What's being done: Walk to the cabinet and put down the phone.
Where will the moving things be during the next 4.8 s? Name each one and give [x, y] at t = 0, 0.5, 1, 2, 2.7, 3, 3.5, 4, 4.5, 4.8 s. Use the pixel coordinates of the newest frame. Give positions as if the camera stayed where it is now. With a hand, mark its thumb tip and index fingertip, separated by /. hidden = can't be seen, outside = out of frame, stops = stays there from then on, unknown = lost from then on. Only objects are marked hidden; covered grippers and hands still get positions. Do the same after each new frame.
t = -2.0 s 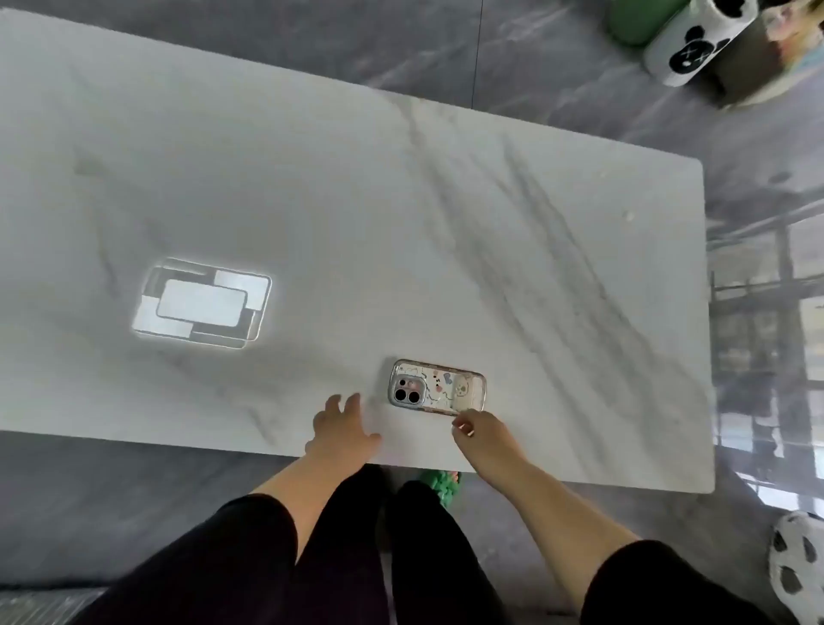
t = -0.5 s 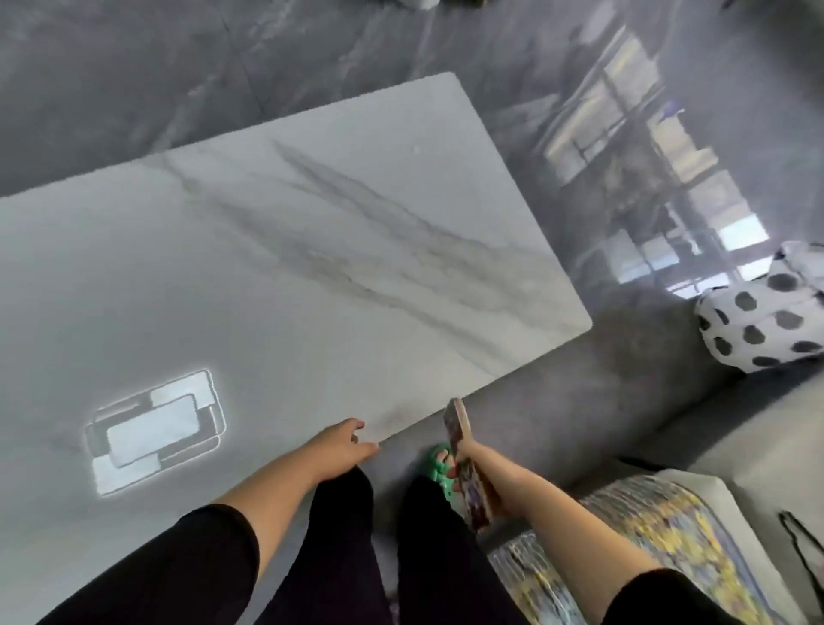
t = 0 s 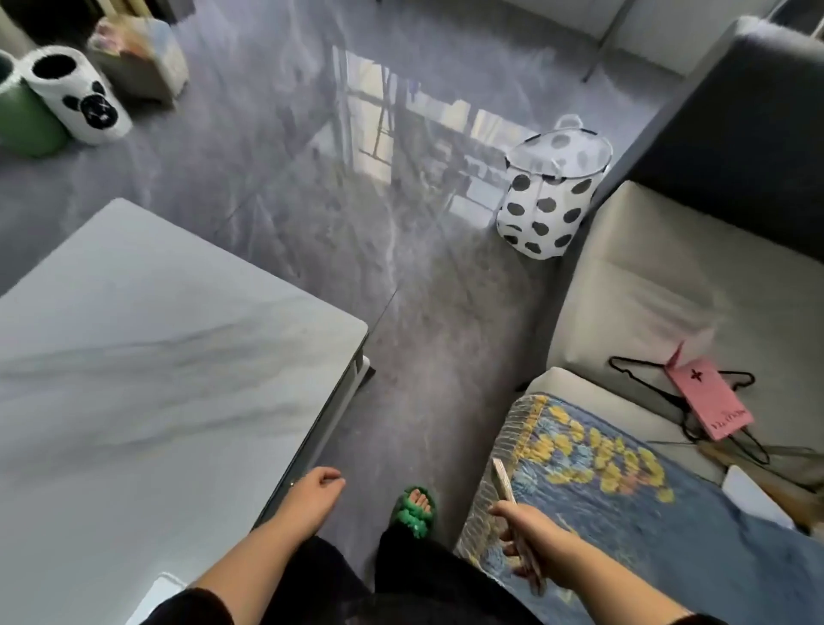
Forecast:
phone in a clear cartoon case: [518, 526] [500, 302] [523, 181] [244, 44] [9, 10] outside outside outside outside outside
left hand: [340, 487]/[339, 483] [364, 313]/[370, 318] [387, 167]/[393, 168] [184, 132]/[188, 124] outside outside outside outside outside outside
right hand: [488, 511]/[495, 526] [480, 294]/[478, 309] [506, 186]/[514, 194] [237, 59]/[248, 67] [2, 27]/[29, 41] outside outside outside outside outside

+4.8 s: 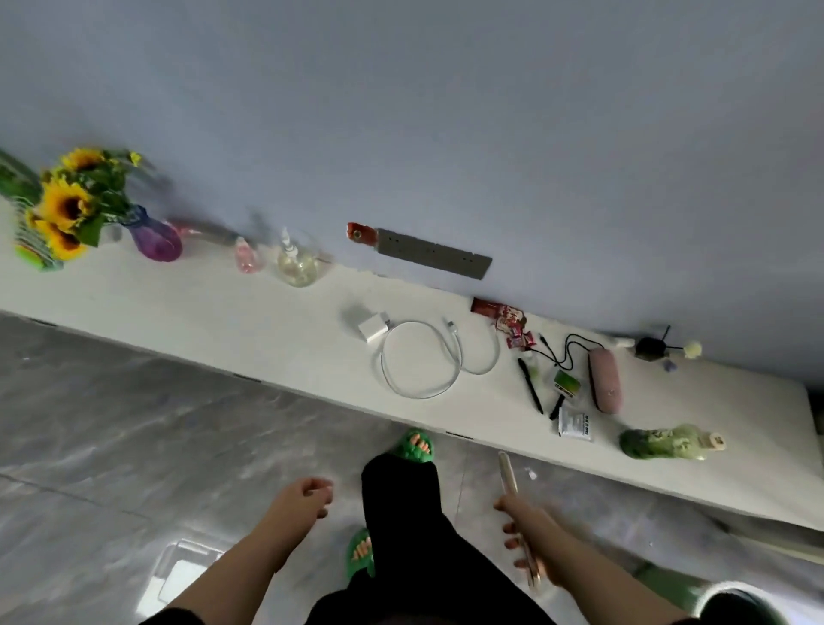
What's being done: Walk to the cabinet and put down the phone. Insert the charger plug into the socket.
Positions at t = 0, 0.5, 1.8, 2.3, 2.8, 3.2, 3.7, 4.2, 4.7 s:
phone in a clear cartoon case: [520, 519] [454, 384] [410, 352] stops
white charger plug: [373, 327] [373, 327] [373, 327] [374, 329] [380, 332] [412, 313] [425, 275] stops
left hand: [326, 494]/[330, 493] [328, 350]/[331, 348] [371, 363]/[350, 311] [353, 350]/[352, 316] [372, 362]/[351, 312] [381, 328]/[342, 298] [386, 322]/[336, 309] stops
right hand: [495, 504]/[498, 516] [432, 378]/[451, 390] [391, 353]/[433, 352] [370, 317]/[390, 342] [381, 321]/[378, 329] [405, 304]/[406, 307] [418, 274]/[425, 280] [420, 269]/[428, 273] [414, 266]/[421, 269]

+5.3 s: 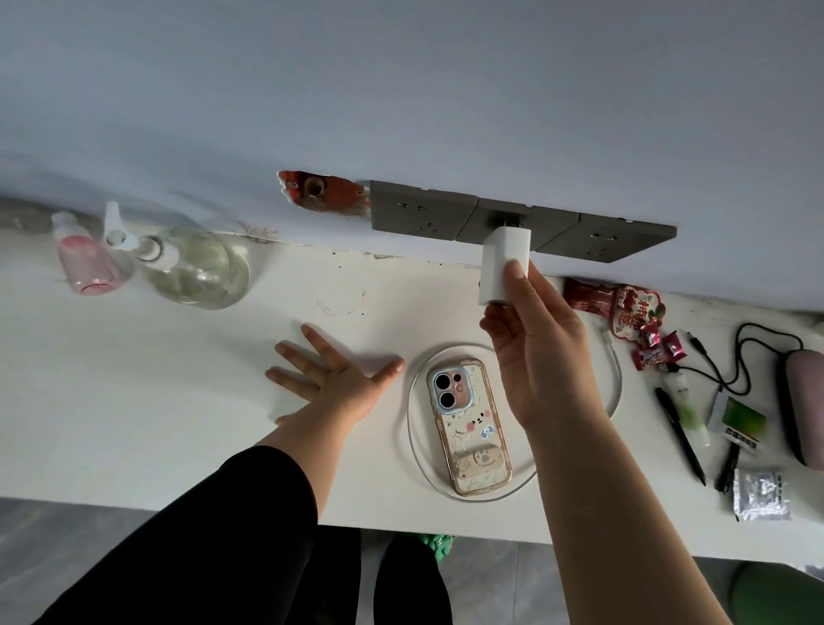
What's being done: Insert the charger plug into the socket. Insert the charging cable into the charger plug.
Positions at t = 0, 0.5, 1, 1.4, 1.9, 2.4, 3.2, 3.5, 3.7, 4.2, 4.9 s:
white charging cable: [496, 423] [496, 423] [496, 423] [507, 426] [508, 428] [505, 425] [474, 424] stops
right hand: [506, 268]/[494, 253] [501, 257]/[494, 249] [507, 252]/[503, 252] [539, 361]/[537, 361] [549, 355]/[554, 363] [548, 346]/[546, 353] [493, 327]/[484, 341] [494, 325]/[485, 342] [491, 325]/[479, 341] [490, 321]/[478, 332] [490, 316]/[480, 321]

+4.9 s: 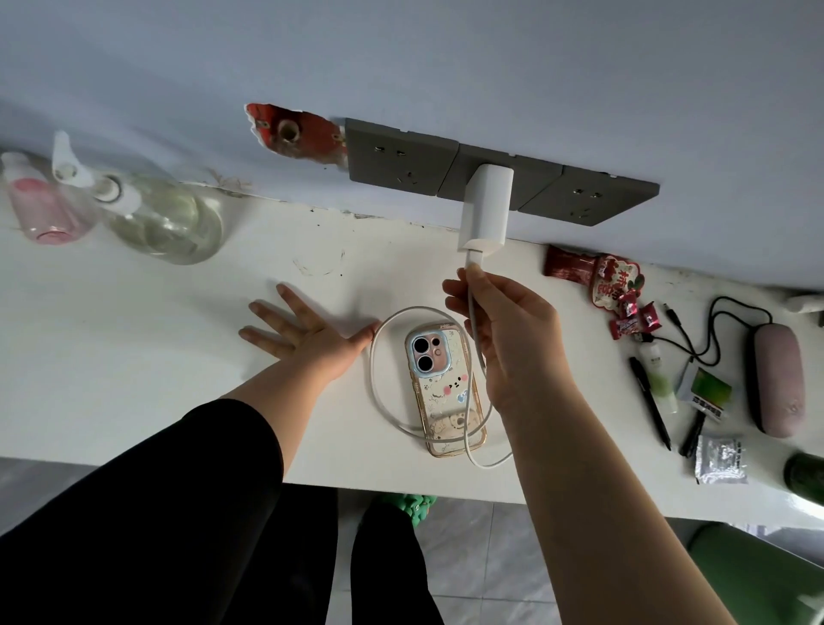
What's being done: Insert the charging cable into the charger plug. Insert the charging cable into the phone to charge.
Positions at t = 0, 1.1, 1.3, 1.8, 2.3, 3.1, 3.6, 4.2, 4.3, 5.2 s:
phone in a clear cartoon case: [445, 389] [445, 389] [445, 389] [452, 395] [440, 388] [432, 366] [430, 369] [383, 361] [373, 375] [314, 511]
white charging cable: [448, 376] [456, 392] [465, 400] [498, 429] [484, 429] [472, 436] [474, 438] [538, 510] [560, 557] outside
left hand: [384, 316]/[279, 289] [382, 327]/[282, 286] [339, 341]/[288, 291] [492, 351]/[507, 316] [413, 431]/[483, 374] [428, 390]/[467, 348] [425, 415]/[444, 342] [406, 438]/[384, 329] [402, 474]/[374, 337] outside/[291, 470]
right hand: [468, 271]/[458, 276] [522, 426]/[527, 427] [550, 433]/[551, 433] [583, 450]/[582, 452] [542, 431]/[536, 423] [521, 432]/[520, 425] [509, 422]/[505, 421] [563, 449]/[560, 478] [595, 440]/[563, 490] outside

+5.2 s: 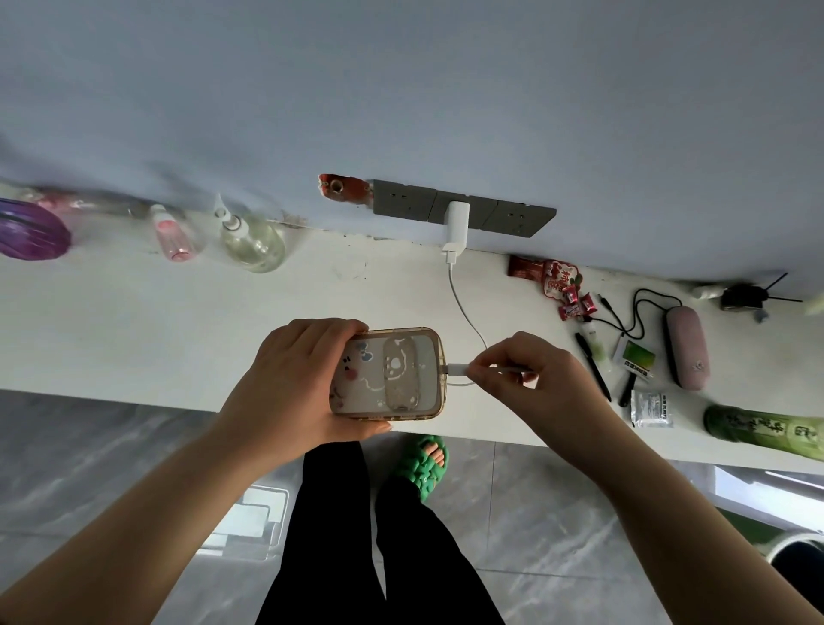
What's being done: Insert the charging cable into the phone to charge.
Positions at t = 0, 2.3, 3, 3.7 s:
phone in a clear cartoon case: [364, 374] [349, 336] [355, 291] [354, 288]
white charging cable: [474, 341] [432, 394] [427, 350] [427, 349]
left hand: [388, 427]/[358, 336] [300, 267]/[314, 307] [307, 285]/[317, 281] [298, 291]/[309, 299]
right hand: [469, 369]/[471, 374] [390, 322]/[370, 344] [401, 285]/[397, 290] [399, 283]/[400, 278]

